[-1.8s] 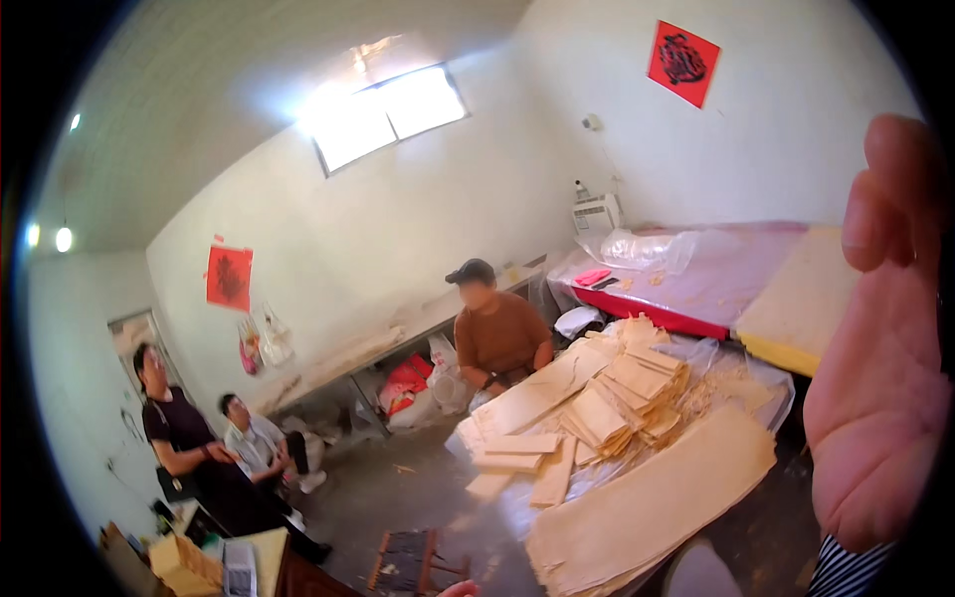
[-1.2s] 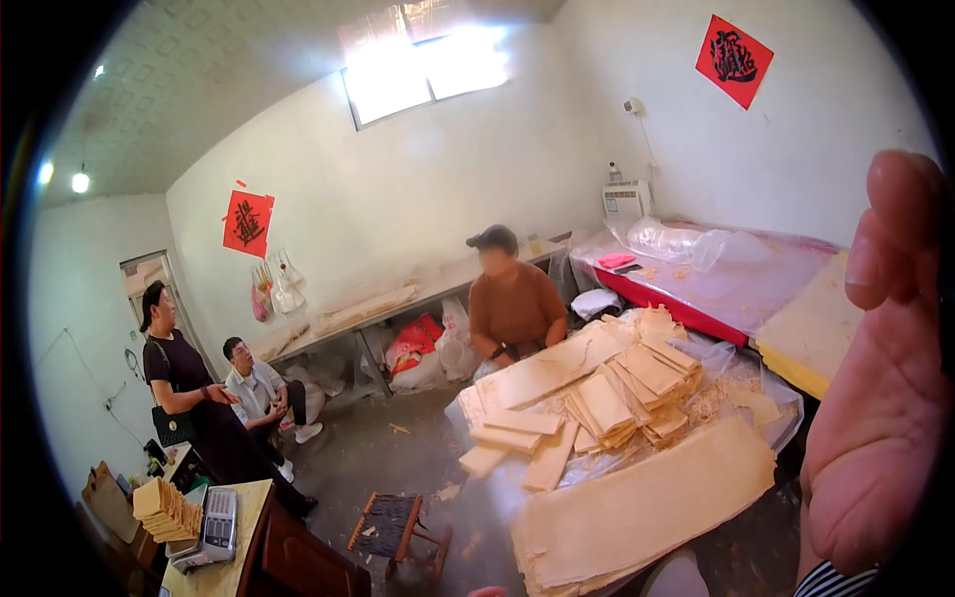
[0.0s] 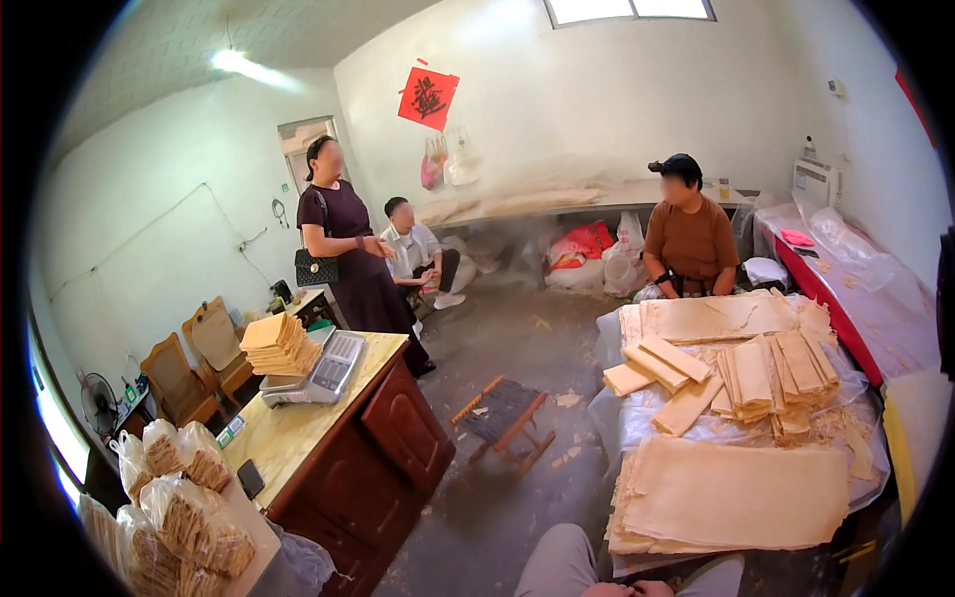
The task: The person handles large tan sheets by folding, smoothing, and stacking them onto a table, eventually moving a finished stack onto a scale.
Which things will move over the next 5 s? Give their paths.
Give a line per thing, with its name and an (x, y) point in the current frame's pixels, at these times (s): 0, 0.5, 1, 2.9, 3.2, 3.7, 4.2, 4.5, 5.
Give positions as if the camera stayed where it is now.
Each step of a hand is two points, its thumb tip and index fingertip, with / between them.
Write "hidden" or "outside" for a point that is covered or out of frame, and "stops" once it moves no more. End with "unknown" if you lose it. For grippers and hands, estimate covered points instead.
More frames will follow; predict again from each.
left hand: outside outside/(641, 584) (626, 596)/(627, 587) (636, 543)/(640, 532) (646, 531)/(653, 511) (669, 522)/(668, 496) (669, 497)/(668, 483) (692, 464)/(699, 454) (676, 474)/(677, 471)
right hand: (631, 591)/(632, 587) (636, 590)/(634, 586) (630, 593)/(630, 588) (654, 517)/(654, 518) (668, 505)/(667, 507) (674, 510)/(684, 502) (703, 496)/(695, 502) (687, 504)/(682, 504) (682, 505)/(679, 506)

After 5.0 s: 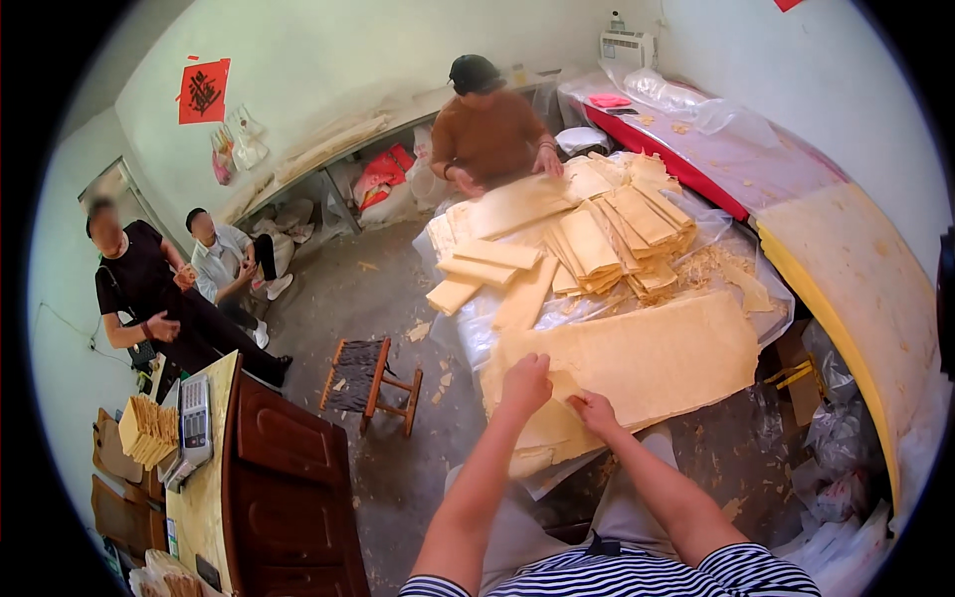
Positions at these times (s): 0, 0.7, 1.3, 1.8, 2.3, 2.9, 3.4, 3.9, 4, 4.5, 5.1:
thin tan pancake sheet: (634, 360) (638, 364) (630, 354) (637, 361) (640, 345) (621, 308) (584, 340) (611, 365) (612, 365) (552, 374) (562, 370)
left hand: (544, 374)/(543, 371) (536, 400)/(544, 395) (563, 427)/(574, 403) (577, 398)/(572, 390) (572, 346)/(576, 346) (560, 309)/(563, 300) (507, 340)/(509, 327) (495, 413)/(501, 412) (508, 416)/(514, 416) (499, 415)/(507, 413) (575, 415)/(573, 385)
right hand: (570, 398)/(569, 398) (571, 400)/(573, 401) (607, 357)/(599, 359) (586, 430)/(587, 421) (585, 411)/(590, 384) (613, 361)/(621, 335) (675, 365)/(682, 345) (670, 389)/(669, 386) (688, 378)/(683, 380) (586, 432)/(582, 417) (582, 434)/(585, 406)

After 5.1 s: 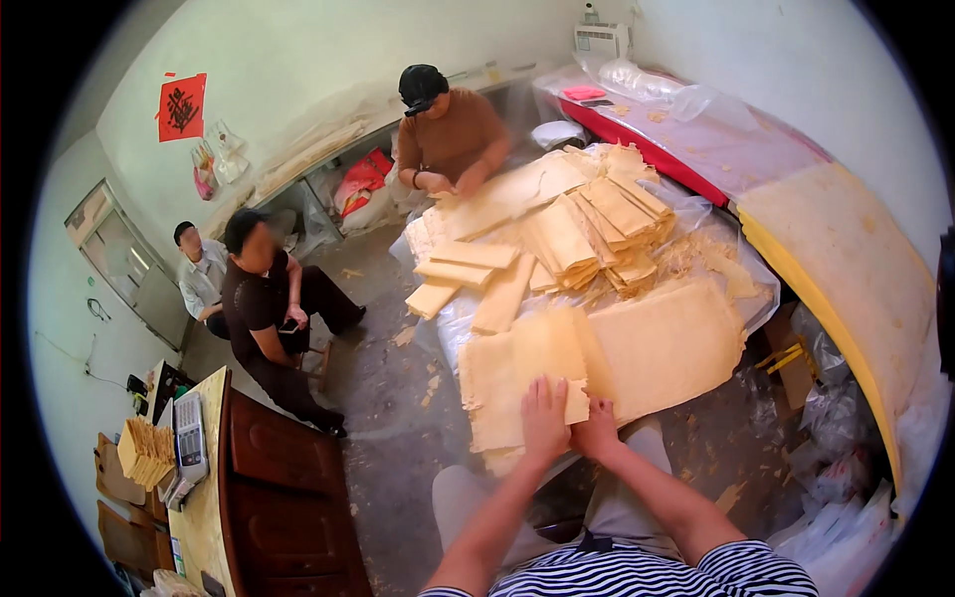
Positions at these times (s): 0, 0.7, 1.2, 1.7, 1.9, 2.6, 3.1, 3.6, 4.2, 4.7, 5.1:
thin tan pancake sheet: (542, 369) (560, 375) (551, 387) (551, 388) (549, 390) (511, 282) (522, 274) (522, 274) (517, 273) (515, 262) (522, 260)
left hand: (558, 413)/(553, 383) (585, 433)/(575, 392) (539, 422)/(544, 412) (529, 426)/(513, 406) (528, 416)/(514, 398) (514, 332)/(499, 317) (481, 423)/(470, 412) (482, 415)/(472, 402) (502, 439)/(491, 425) (505, 433)/(495, 418) (512, 436)/(505, 422)
right hand: (566, 431)/(568, 403) (606, 391)/(602, 369) (570, 397)/(573, 365) (540, 399)/(540, 370) (538, 399)/(539, 370) (571, 400)/(576, 377) (554, 418)/(558, 390) (534, 418)/(541, 393) (542, 304)/(558, 300) (543, 269)/(552, 263) (541, 306)/(538, 293)

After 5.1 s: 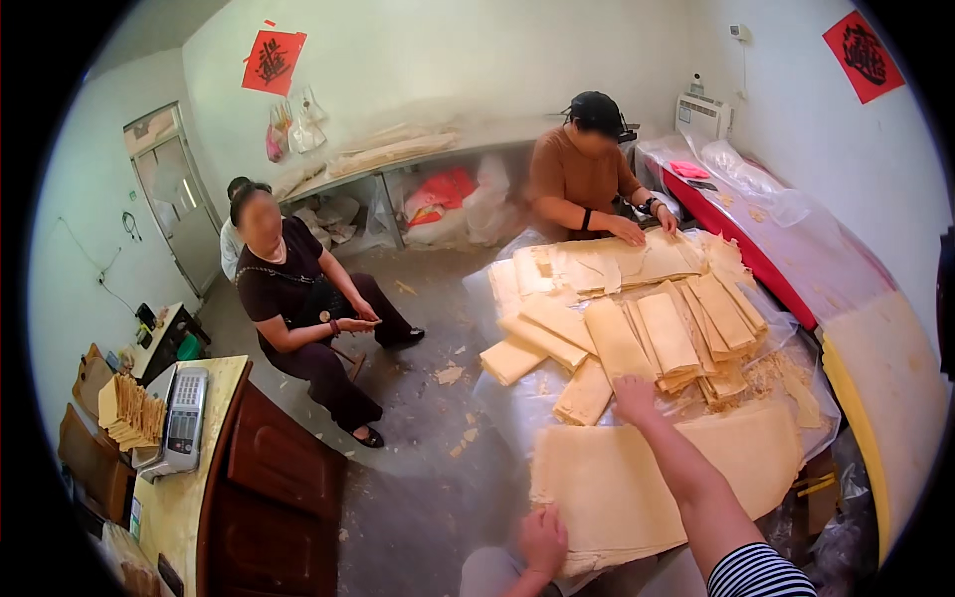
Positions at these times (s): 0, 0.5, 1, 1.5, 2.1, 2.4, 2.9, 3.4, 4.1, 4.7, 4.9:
thin tan pancake sheet: (666, 482) (666, 482) (666, 482) (676, 477) (676, 478) (676, 480) (674, 474) (673, 471) (675, 474) (679, 463) (680, 461)
left hand: (557, 524)/(555, 509) (542, 509)/(538, 494) (537, 504)/(545, 496) (537, 506)/(541, 497) (542, 507)/(547, 507) (550, 510)/(552, 513) (538, 517)/(534, 513) (569, 522)/(570, 511) (572, 497)/(561, 480) (575, 493)/(570, 472) (601, 492)/(598, 467)
right hand: (620, 394)/(621, 380) (577, 511)/(584, 482) (563, 536)/(576, 512) (568, 524)/(578, 508) (558, 524)/(568, 512) (564, 516)/(568, 512) (580, 495)/(579, 502) (603, 480)/(599, 487) (577, 525)/(589, 517) (665, 473)/(657, 466) (647, 479)/(640, 480)

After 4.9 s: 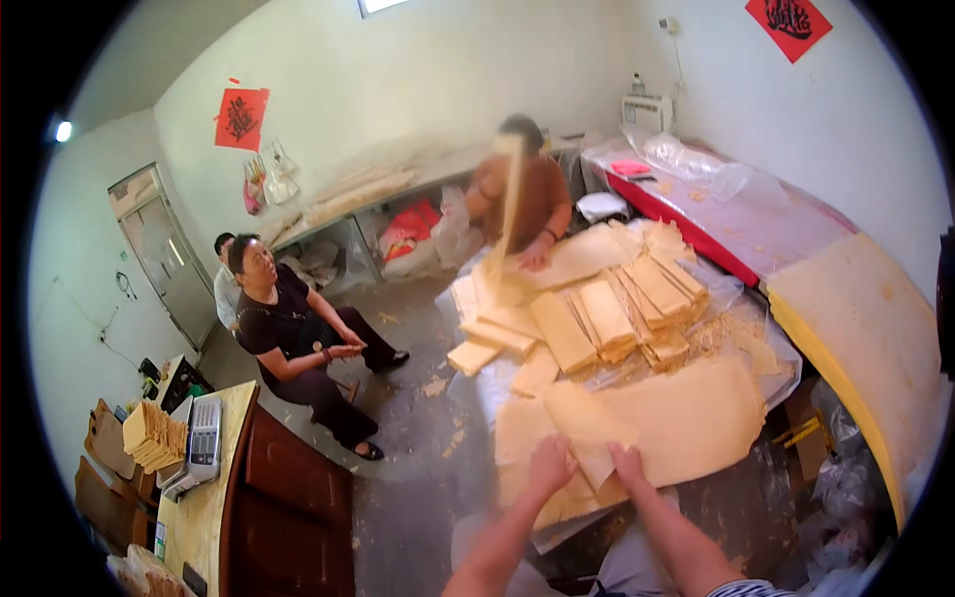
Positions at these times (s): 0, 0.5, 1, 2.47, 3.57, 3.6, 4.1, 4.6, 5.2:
thin tan pancake sheet: (642, 427) (651, 424) (654, 422) (647, 409) (653, 418) (654, 414) (604, 362) (600, 418) (542, 444)
left hand: (569, 461)/(562, 439) (567, 336)/(542, 315) (585, 486)/(575, 459) (585, 473)/(581, 438) (576, 429)/(579, 429) (579, 421)/(583, 421) (573, 357)/(590, 357) (455, 414)/(471, 403) (399, 430)/(413, 422)
right hand: (610, 445)/(606, 448) (599, 453)/(601, 454) (612, 443)/(611, 441) (631, 390)/(625, 390) (603, 489)/(602, 481) (615, 479)/(615, 472) (654, 424)/(658, 411) (679, 410)/(665, 407) (702, 395)/(679, 404)

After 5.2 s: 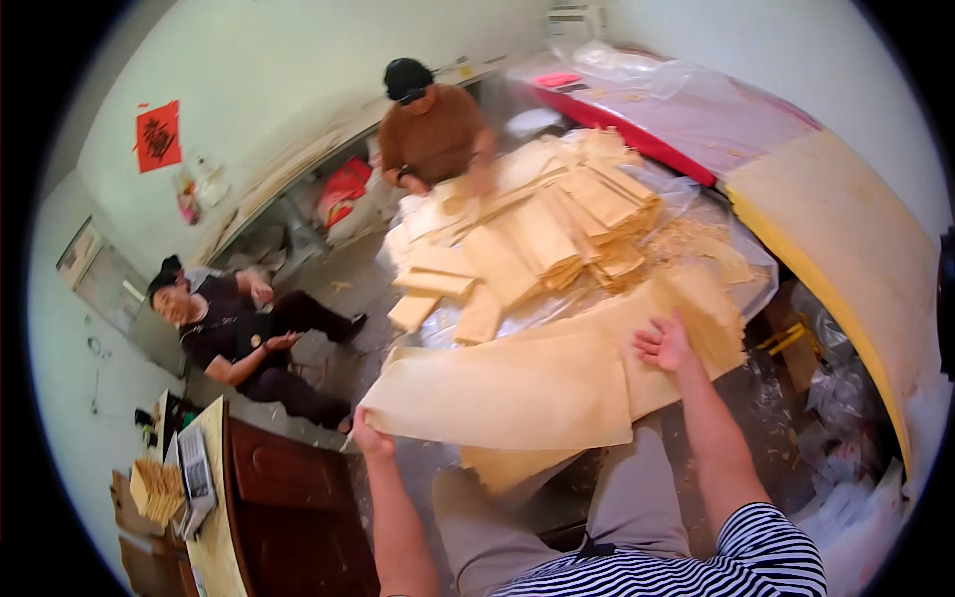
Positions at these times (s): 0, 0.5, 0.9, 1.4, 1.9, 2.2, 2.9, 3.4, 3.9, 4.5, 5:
thin tan pancake sheet: (500, 393) (487, 410) (530, 394) (533, 404) (549, 409) (546, 407) (537, 407) (534, 409) (535, 395) (546, 393) (544, 397)
left hand: (359, 405)/(371, 392) (368, 428)/(374, 418) (499, 423)/(506, 395) (587, 448)/(577, 412) (548, 394)/(535, 367) (538, 388)/(519, 363) (497, 457)/(494, 447) (517, 447)/(510, 419) (523, 442)/(517, 429) (531, 391)/(525, 378) (541, 403)/(532, 379)
right hand: (673, 311)/(650, 321) (615, 427)/(626, 423) (603, 422)/(607, 421) (607, 429)/(598, 424) (614, 435)/(610, 435) (607, 407)/(605, 403) (596, 427)/(590, 421) (591, 411)/(600, 398) (593, 429)/(579, 402) (587, 373)/(597, 371) (560, 408)/(554, 377)

